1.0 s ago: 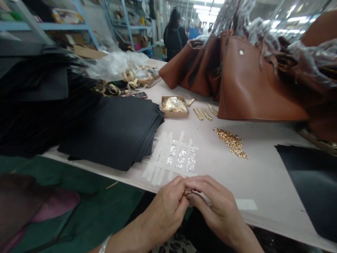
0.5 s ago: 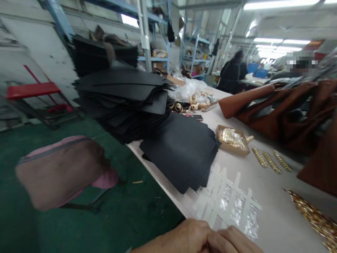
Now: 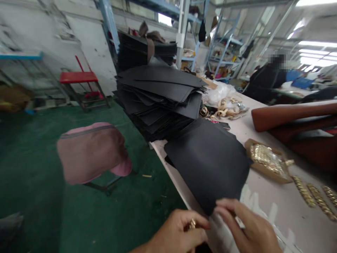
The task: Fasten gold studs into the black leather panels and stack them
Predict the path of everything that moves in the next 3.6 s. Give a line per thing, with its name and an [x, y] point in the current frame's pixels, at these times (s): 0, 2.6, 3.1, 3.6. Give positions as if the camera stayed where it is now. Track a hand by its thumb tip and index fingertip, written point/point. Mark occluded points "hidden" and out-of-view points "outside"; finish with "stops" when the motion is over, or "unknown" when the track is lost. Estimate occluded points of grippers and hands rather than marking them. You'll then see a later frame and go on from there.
black leather panel: [208, 165] outside outside outside

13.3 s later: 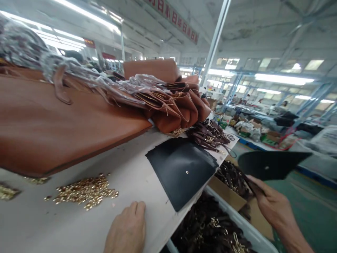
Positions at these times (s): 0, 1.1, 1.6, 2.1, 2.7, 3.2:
black leather panel: [271, 166] [184, 168] [185, 162] [187, 165] [193, 152] [191, 152]
stack of studded black panels: [182, 169] [182, 169] [179, 167] [179, 168] [187, 158] [185, 157]
handful of gold studs: hidden [152, 179] [153, 171] [158, 164] [163, 156] [166, 166]
gold stud: [267, 169] [178, 154] [179, 150] [180, 151] [187, 141] [185, 141]
left hand: [138, 217]/[143, 218] [162, 172]/[155, 177] [166, 163]/[160, 170] unknown
right hand: [253, 188]/[244, 180] [212, 184]/[220, 181] [208, 172]/[213, 182] [208, 174]/[214, 181] [212, 163]/[218, 172] [211, 160]/[218, 167]

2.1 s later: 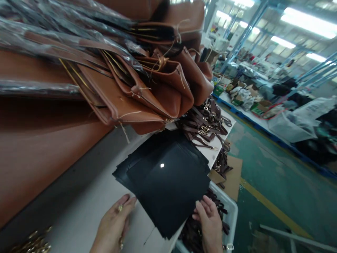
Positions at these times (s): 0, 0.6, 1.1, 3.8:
black leather panel: [171, 186] [181, 174] [178, 173] [156, 203]
stack of studded black panels: [162, 177] [172, 170] [170, 169] [152, 206]
handful of gold studs: [129, 198] [136, 183] [142, 198] outside
gold stud: [162, 166] [173, 155] [170, 155] [144, 183]
right hand: [197, 201]/[202, 197] [203, 186]/[208, 188] [202, 182]/[209, 180] outside

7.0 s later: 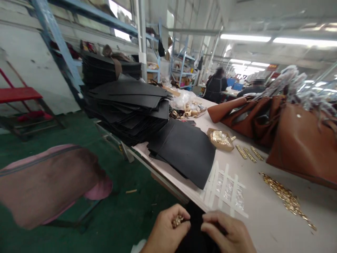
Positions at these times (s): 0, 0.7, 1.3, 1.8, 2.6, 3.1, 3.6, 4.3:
black leather panel: [187, 151] [186, 169] [207, 208] [214, 209] [222, 175] hidden hidden [240, 201]
handful of gold studs: [177, 221] [163, 180] [183, 200] [189, 200] hidden hidden hidden [242, 235]
gold stud: hidden hidden [222, 196] [212, 196] hidden hidden hidden [245, 207]
left hand: [187, 224]/[188, 226] [175, 173]/[171, 179] [199, 198]/[193, 202] [205, 200]/[201, 209] unknown

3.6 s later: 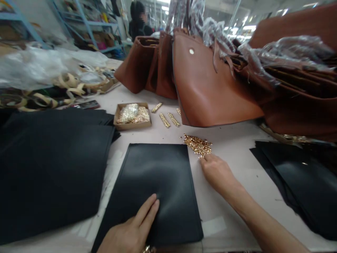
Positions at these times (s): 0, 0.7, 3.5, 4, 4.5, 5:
black leather panel: hidden [150, 195] [245, 198] [335, 184] [272, 175] hidden
handful of gold studs: hidden [146, 251] hidden hidden [136, 239] outside
gold stud: hidden [156, 202] [264, 217] outside hidden hidden
right hand: [206, 164]/[203, 166] [204, 162]/[205, 163] [317, 208]/[292, 198] outside [219, 209]/[214, 195] outside

